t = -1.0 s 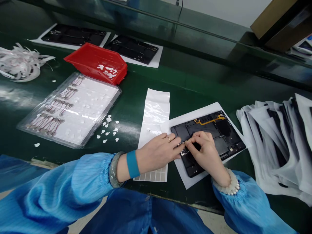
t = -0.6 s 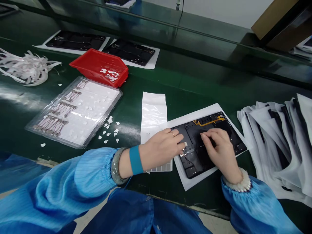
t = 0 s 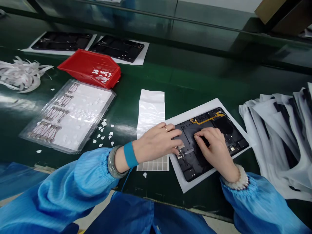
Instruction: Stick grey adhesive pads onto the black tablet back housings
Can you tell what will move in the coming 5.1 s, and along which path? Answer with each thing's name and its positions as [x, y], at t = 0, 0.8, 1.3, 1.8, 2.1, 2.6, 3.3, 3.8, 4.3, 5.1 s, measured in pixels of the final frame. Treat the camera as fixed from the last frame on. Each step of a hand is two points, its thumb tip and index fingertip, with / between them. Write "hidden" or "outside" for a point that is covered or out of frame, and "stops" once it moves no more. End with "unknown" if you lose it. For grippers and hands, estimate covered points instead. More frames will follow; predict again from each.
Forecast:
black tablet back housing on white foam sheet: [209, 141] [209, 141] [209, 141] [209, 141] [209, 141] [209, 141] [209, 141] [209, 141] [209, 141] [197, 142]
small thin cable: hidden hidden hidden hidden hidden [40, 136] [68, 144] [113, 152] hidden hidden
left hand: [179, 152]/[179, 146] [186, 167]/[186, 147] [53, 118]/[50, 116] [56, 112]/[55, 112] [62, 109]/[59, 105] [32, 134]/[54, 135] [59, 150]/[76, 144] [104, 155]/[114, 150] [189, 185]/[191, 166] [182, 175]/[188, 173]

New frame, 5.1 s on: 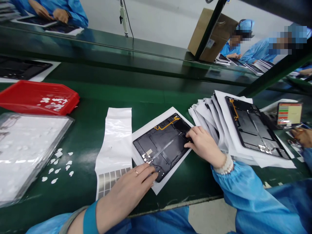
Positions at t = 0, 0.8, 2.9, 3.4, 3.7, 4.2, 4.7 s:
black tablet back housing on white foam sheet: [164, 146] hidden [136, 84] stops
black tablet back housing on white foam sheet: [254, 127] [254, 127] [247, 118] [167, 154] [164, 158] [163, 154] [163, 154]
white backing sheet of grey adhesive pads: [116, 151] [116, 151] [116, 151] [116, 151] [116, 151] [120, 152] [124, 146]
left hand: [150, 179]/[158, 175] [150, 184]/[154, 166] [231, 126]/[229, 126] [141, 142]/[140, 146] [119, 148]/[124, 140] [116, 180]/[119, 166] [122, 173]/[120, 171]

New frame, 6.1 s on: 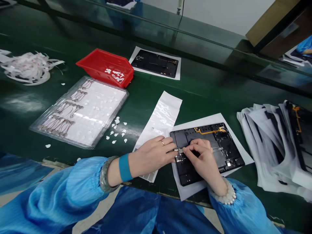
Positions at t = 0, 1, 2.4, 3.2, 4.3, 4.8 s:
left hand: [175, 158]/[175, 154] [174, 156]/[182, 150] [178, 159]/[181, 151] [179, 158]/[181, 152] [180, 168]/[188, 149] [57, 113]/[61, 114]
right hand: [184, 148]/[185, 154] [183, 148]/[184, 154] [196, 142]/[197, 147] stops

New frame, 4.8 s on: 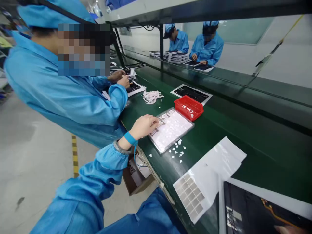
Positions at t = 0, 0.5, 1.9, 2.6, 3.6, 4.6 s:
black tablet back housing on white foam sheet: [268, 213] [268, 213] [268, 213] [268, 213] [248, 223] [260, 124]
small thin cable: hidden hidden [178, 139] [262, 228] hidden hidden
left hand: [159, 123]/[158, 123] [161, 118]/[161, 122] [174, 134]/[176, 134] [262, 229]/outside outside outside

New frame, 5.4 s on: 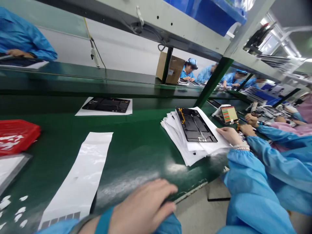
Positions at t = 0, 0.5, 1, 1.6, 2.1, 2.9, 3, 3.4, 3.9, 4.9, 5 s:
black tablet back housing on white foam sheet: [195, 125] [196, 125] [203, 129] [139, 170] [128, 170] stops
white backing sheet of grey adhesive pads: [79, 179] [79, 179] [79, 179] [79, 179] [79, 179] [91, 175] [91, 174] [87, 184] stops
left hand: [174, 201]/[179, 193] [190, 135]/[188, 142] [192, 138]/[186, 148] [116, 177]/[123, 171] outside/[56, 220] [87, 206]/[76, 207] [85, 211]/[76, 208] [108, 197]/[111, 193] [108, 193]/[114, 190] [115, 203]/[119, 183] [115, 201]/[119, 182]
right hand: [218, 128]/[219, 132] [217, 121]/[217, 123] [215, 127]/[213, 130] [136, 187]/[138, 195] unknown

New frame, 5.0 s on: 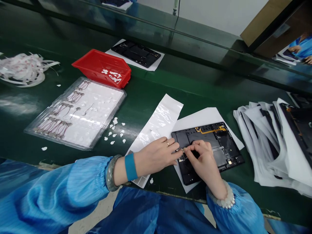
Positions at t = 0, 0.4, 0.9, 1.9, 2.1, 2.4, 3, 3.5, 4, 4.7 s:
white backing sheet of grey adhesive pads: [154, 135] [154, 135] [154, 135] [154, 138] [150, 142] stops
small thin cable: hidden hidden hidden hidden hidden hidden hidden [84, 130] [92, 128] [184, 169]
left hand: [176, 163]/[182, 151] [178, 159]/[181, 152] [178, 155]/[182, 151] [160, 194]/[157, 175] [152, 194]/[154, 186] [131, 176]/[140, 169] [81, 115]/[80, 118] [73, 139]/[89, 130] [85, 127]/[92, 127] [183, 169]/[179, 166]
right hand: [186, 149]/[186, 153] [200, 143]/[197, 143] [199, 142]/[198, 145] [196, 146]/[196, 147] [195, 147]/[196, 148] [194, 150]/[196, 149] [159, 157]/[161, 155] [81, 129]/[95, 136] [94, 131]/[98, 135] [189, 166]/[188, 172]

